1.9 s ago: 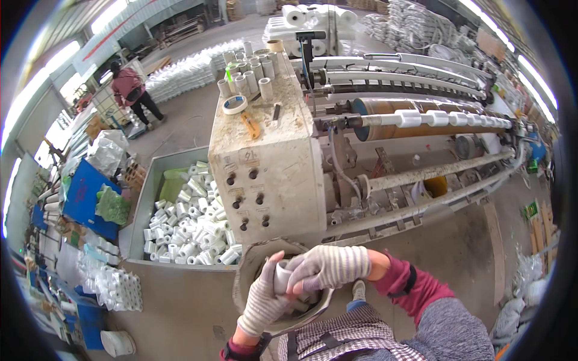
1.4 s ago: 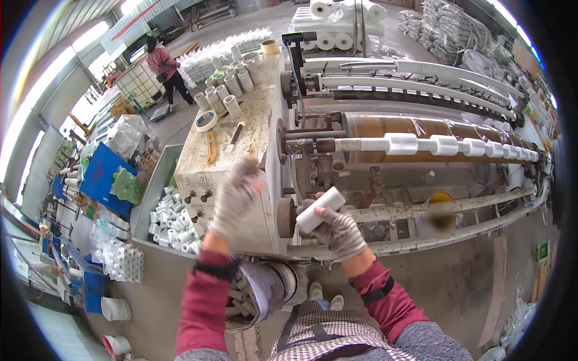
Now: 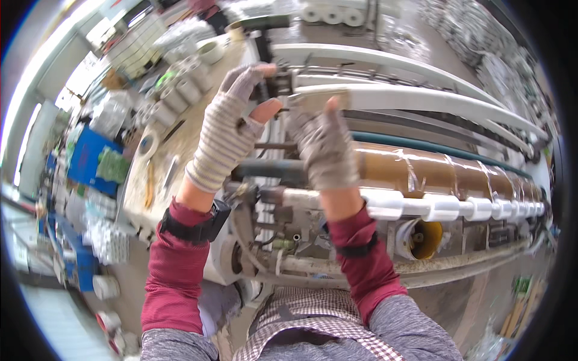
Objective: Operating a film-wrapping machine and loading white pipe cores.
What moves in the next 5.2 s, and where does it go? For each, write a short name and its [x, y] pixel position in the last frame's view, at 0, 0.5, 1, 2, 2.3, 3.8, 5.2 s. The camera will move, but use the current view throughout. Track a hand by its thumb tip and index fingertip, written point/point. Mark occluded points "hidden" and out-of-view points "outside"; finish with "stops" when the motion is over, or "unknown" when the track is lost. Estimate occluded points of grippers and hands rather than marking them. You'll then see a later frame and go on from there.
short white pipe core: [321, 100] [402, 81] [358, 94] [331, 30] hidden hidden hidden
long shaft of white cores: [429, 102] [473, 122] [442, 102] [425, 49] hidden [523, 185] [523, 185]
left hand: [277, 106]/[273, 71] [157, 264]/[154, 262] [162, 249]/[162, 251] [148, 246]/[151, 248] [152, 237]/[153, 238] [250, 235]/[248, 240] [550, 215]/[549, 212]
right hand: [340, 105]/[317, 96] [416, 70]/[410, 71] [371, 82]/[369, 82] [341, 25]/[345, 31] [345, 18]/[340, 22] [372, 345]/[372, 337] [503, 301]/[500, 299]

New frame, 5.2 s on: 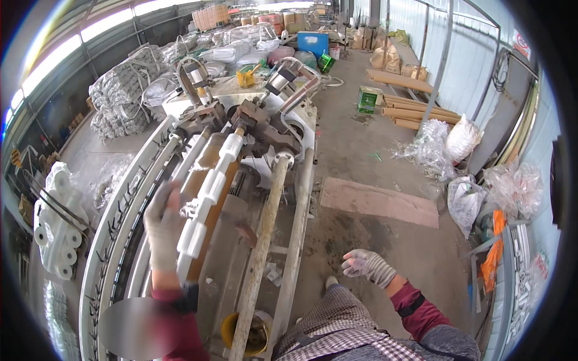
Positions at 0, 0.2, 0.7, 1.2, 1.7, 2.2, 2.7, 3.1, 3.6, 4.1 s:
yellow glue cup: [246, 79] [246, 79] [230, 76] [231, 71] [227, 167] [222, 269] [181, 210] [176, 195] [175, 190] [192, 187]
wooden glue brush: [254, 69] [254, 69] [237, 72] [235, 68] [245, 168] [247, 261] [205, 210] [200, 189] [201, 181] [199, 175]
left hand: [174, 196]/[176, 186] [211, 122]/[213, 121] [221, 93]/[219, 94] [215, 90]/[219, 93] [238, 204]/[238, 202] [240, 289]/[242, 283] [197, 249]/[198, 244] [192, 231]/[193, 228] [190, 216]/[195, 219] [210, 207]/[212, 209]
right hand: [351, 261]/[346, 259] [357, 202]/[354, 202] [261, 93]/[256, 86] [263, 95]/[257, 96] [278, 188]/[260, 165] [261, 264]/[249, 262] [221, 220]/[210, 213] [203, 192]/[200, 185] [196, 177]/[194, 176] [183, 149]/[193, 162]

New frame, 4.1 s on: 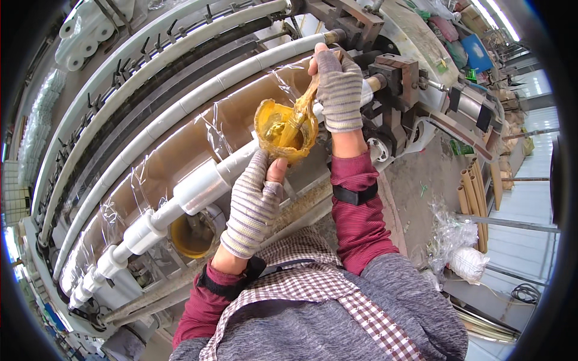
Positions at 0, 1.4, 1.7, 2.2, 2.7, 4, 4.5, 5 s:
yellow glue cup: [285, 130] [132, 170] [101, 238] [100, 296] [106, 321] [81, 333] [49, 313] [48, 294]
wooden glue brush: [305, 101] [312, 47] [239, 76] [142, 136] [95, 201] [55, 257] hidden hidden
left hand: [282, 162]/[280, 155] [131, 211]/[145, 208] [109, 266]/[124, 269] [108, 313]/[118, 314] [115, 336]/[121, 330] [87, 344]/[90, 338] [52, 321]/[54, 319] [62, 311]/[59, 309]
right hand: [317, 43]/[313, 72] [315, 28]/[316, 31] [237, 67]/[242, 66] [147, 134]/[154, 124] [98, 186]/[101, 180] [58, 255]/[56, 249] unknown

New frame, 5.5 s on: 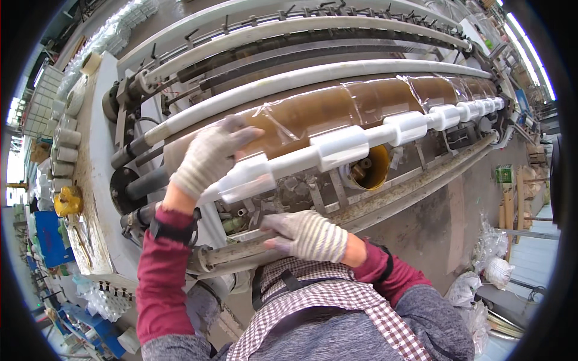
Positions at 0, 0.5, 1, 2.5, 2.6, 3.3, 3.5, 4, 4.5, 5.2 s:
left hand: [247, 148]/[255, 132] [205, 64]/[203, 68] [311, 45]/[310, 44] [385, 32]/[384, 26] [386, 44]/[386, 39] [435, 51]/[434, 47] [461, 75]/[469, 73] [450, 51]/[446, 43] [473, 89]/[477, 86] [439, 82]/[433, 75]
right hand: [267, 244]/[268, 227] [336, 208]/[333, 196] [347, 152]/[343, 143] [422, 92]/[417, 81] [416, 83]/[410, 68] [488, 107]/[483, 99] [494, 122]/[488, 122] [457, 82]/[453, 72] [492, 109]/[486, 111] [456, 72]/[450, 70]

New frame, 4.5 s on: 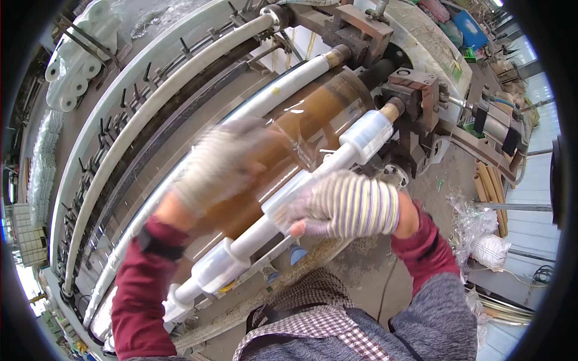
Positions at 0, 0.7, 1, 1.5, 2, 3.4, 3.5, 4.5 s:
shaft with wound film rolls: [226, 260] [226, 260] [226, 260] [226, 260] [226, 260] [226, 260] [226, 260] [220, 305]
left hand: [252, 158]/[266, 136] [159, 222]/[151, 211] [153, 207]/[139, 187] outside outside outside outside outside
right hand: [292, 228]/[295, 216] [248, 98]/[250, 92] [209, 101]/[203, 81] outside outside outside outside outside

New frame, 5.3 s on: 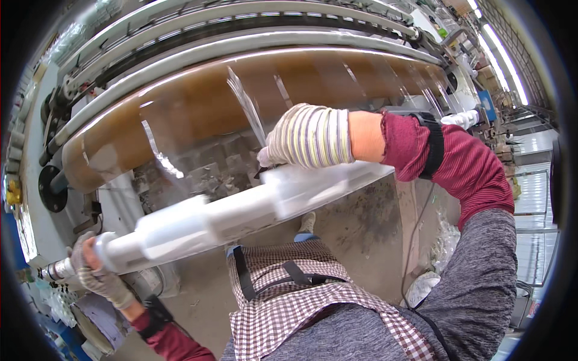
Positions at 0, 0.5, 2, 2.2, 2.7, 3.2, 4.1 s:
black-handled cutting blade: hidden hidden hidden [474, 112] [402, 228] outside [139, 307]
shaft with wound film rolls: [280, 199] [330, 171] [390, 167] [336, 163] [323, 128] stops
left hand: [87, 252]/[92, 241] [387, 168]/[377, 156] [403, 148]/[392, 157] [409, 144]/[404, 145] [392, 305]/[389, 300] outside [69, 273]/[66, 273]
right hand: [279, 164]/[276, 158] [403, 130]/[393, 130] [474, 125]/[470, 123] [481, 114]/[480, 110] [415, 220]/[411, 217] outside/[164, 359] [132, 299]/[132, 292]

